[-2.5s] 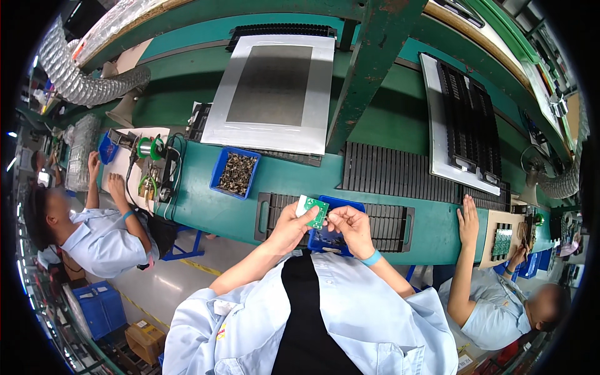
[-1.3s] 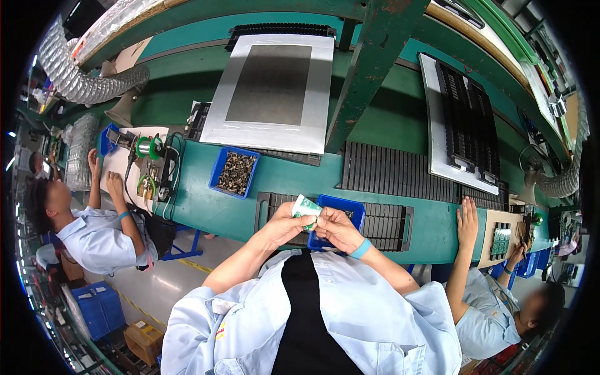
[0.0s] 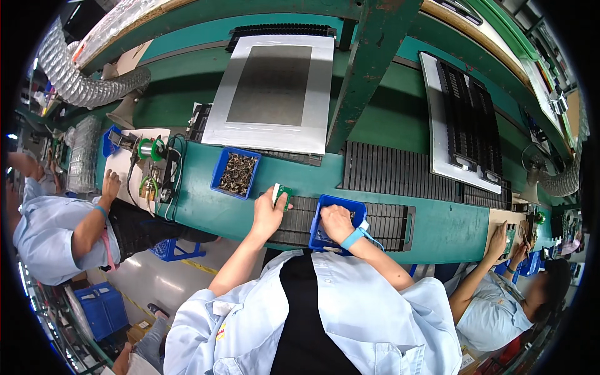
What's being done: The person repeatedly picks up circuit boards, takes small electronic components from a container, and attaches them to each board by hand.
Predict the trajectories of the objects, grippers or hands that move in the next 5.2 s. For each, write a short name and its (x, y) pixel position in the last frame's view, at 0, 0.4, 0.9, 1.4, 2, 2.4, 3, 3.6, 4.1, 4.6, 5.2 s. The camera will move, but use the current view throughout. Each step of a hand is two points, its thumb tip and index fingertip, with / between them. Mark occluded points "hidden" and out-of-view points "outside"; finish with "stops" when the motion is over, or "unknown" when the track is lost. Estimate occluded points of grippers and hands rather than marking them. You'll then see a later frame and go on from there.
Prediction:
small green circuit board: (282, 197) (293, 205) (312, 215) (312, 211) (309, 215) (223, 170) (256, 188) (296, 208) (301, 212) (314, 216) (312, 213)
small electronic component: hidden (329, 218) (327, 219) (325, 220) (319, 226) hidden hidden hidden hidden hidden hidden
left hand: (283, 196)/(283, 196) (295, 204)/(297, 204) (313, 213)/(316, 213) (318, 212)/(319, 207) (313, 219)/(313, 214) (230, 174)/(224, 172) unknown
right hand: (323, 217)/(327, 217) (334, 221)/(335, 221) (333, 219)/(331, 219) (329, 216)/(328, 216) (323, 219)/(324, 221) (328, 217)/(331, 215) (335, 226)/(337, 225) (335, 227)/(337, 224) (331, 226)/(331, 226) (329, 223)/(327, 221) (329, 221)/(326, 220)

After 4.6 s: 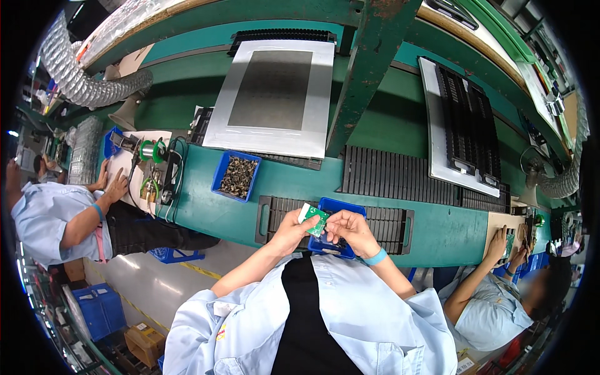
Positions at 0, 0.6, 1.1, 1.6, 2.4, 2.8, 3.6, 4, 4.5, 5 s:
small green circuit board: (314, 219) (312, 215) (312, 217) (310, 220) (228, 174) (276, 198) (306, 209) (311, 217) (310, 221) (217, 166)
left hand: (317, 220)/(319, 219) (320, 222)/(318, 214) (318, 225)/(317, 219) (316, 229)/(316, 225) (229, 177)/(224, 178) (279, 198)/(280, 197) (314, 215)/(313, 211) (317, 228)/(318, 224) (314, 230)/(316, 226) (217, 172)/(214, 170)
right hand: (329, 226)/(327, 224) (328, 224)/(326, 223) (326, 229)/(325, 229) (323, 231)/(322, 230) (324, 225)/(326, 224) (326, 220)/(324, 220) (324, 219)/(323, 217) (322, 227)/(322, 226) (318, 230)/(315, 226) (329, 214)/(331, 213)

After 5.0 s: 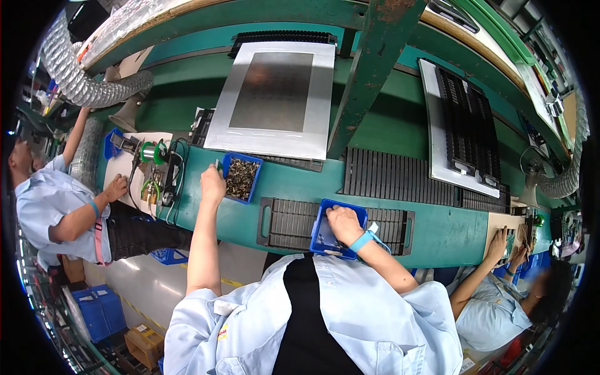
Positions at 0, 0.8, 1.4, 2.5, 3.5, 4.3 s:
small green circuit board: (218, 167) (307, 209) (318, 215) (228, 174) (311, 216) (231, 171)
left hand: (219, 173)/(215, 171) (311, 212)/(313, 208) (325, 220)/(326, 215) (228, 180)/(225, 181) (318, 220)/(317, 219) (238, 175)/(235, 174)
right hand: (330, 215)/(332, 214) (336, 223)/(333, 221) (335, 223)/(334, 221) (331, 224)/(334, 222) (328, 227)/(327, 224) (331, 216)/(333, 216)

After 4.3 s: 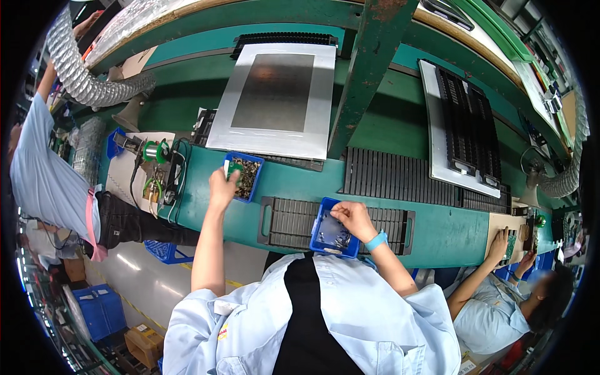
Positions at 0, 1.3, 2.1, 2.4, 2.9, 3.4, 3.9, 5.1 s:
small green circuit board: (233, 171) (310, 209) (303, 206) (231, 172) (271, 192) (282, 204) (288, 209) (311, 218)
left hand: (240, 174)/(237, 174) (313, 209)/(317, 209) (309, 213)/(308, 210) (237, 177)/(233, 180) (272, 193)/(268, 198) (283, 203)/(280, 205) (287, 209)/(286, 212) (318, 223)/(317, 219)
right hand: (332, 216)/(334, 215) (327, 216)/(326, 217) (323, 217)/(324, 220) (326, 220)/(330, 219) (325, 222)/(329, 221) (323, 227)/(326, 221) (327, 221)/(328, 219) (325, 230)/(325, 229)

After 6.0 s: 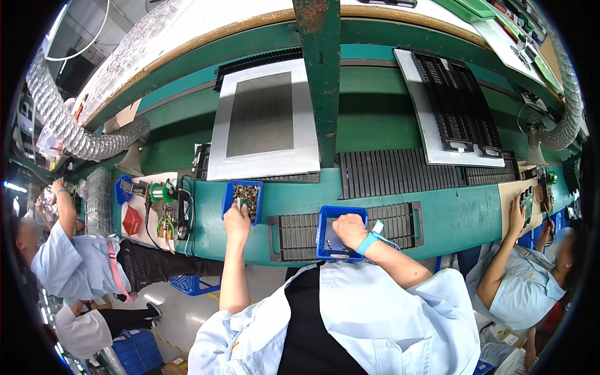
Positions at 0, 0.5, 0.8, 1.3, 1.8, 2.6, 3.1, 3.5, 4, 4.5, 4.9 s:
small green circuit board: (239, 203) (307, 224) (315, 223) (314, 222) (317, 228) (253, 205) (309, 222) (310, 219) (311, 224) (233, 200) (274, 212)
left hand: (243, 207)/(240, 210) (307, 221)/(310, 223) (317, 222)/(321, 222) (322, 225)/(321, 223) (323, 234)/(323, 229) (256, 210)/(252, 210) (312, 221)/(314, 221) (315, 219)/(316, 216) (319, 228)/(317, 223) (240, 203)/(236, 205) (274, 209)/(274, 214)
right hand: (339, 226)/(341, 227) (334, 228)/(333, 230) (334, 225)/(332, 224) (331, 227)/(331, 228) (329, 233)/(329, 235) (337, 222)/(339, 222) (331, 220)/(328, 221) (328, 222)/(326, 220) (326, 229)/(324, 228) (338, 217)/(340, 217) (337, 223)/(340, 224)

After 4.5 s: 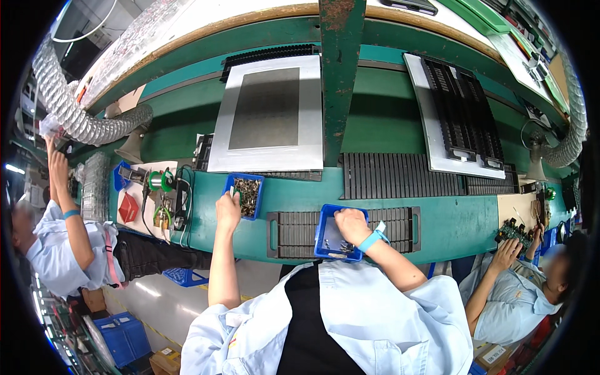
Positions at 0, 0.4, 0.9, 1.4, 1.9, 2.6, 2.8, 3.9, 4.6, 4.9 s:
small green circuit board: (234, 192) (275, 207) (317, 224) (318, 223) (317, 226) (247, 197) (274, 208) (312, 219) (315, 223) (245, 193)
left hand: (241, 196)/(237, 198) (276, 205)/(275, 210) (316, 219)/(320, 223) (325, 227)/(324, 226) (324, 231)/(322, 227) (248, 200)/(245, 201) (276, 206)/(275, 208) (321, 224)/(320, 220) (321, 231)/(321, 226) (255, 198)/(254, 196)
right hand: (338, 216)/(341, 217) (337, 222)/(340, 224) (334, 229)/(331, 229) (335, 227)/(334, 228) (330, 233)/(330, 234) (326, 238)/(330, 235) (326, 237)/(329, 236) (332, 228)/(330, 226) (326, 231)/(326, 232) (323, 239)/(327, 239)

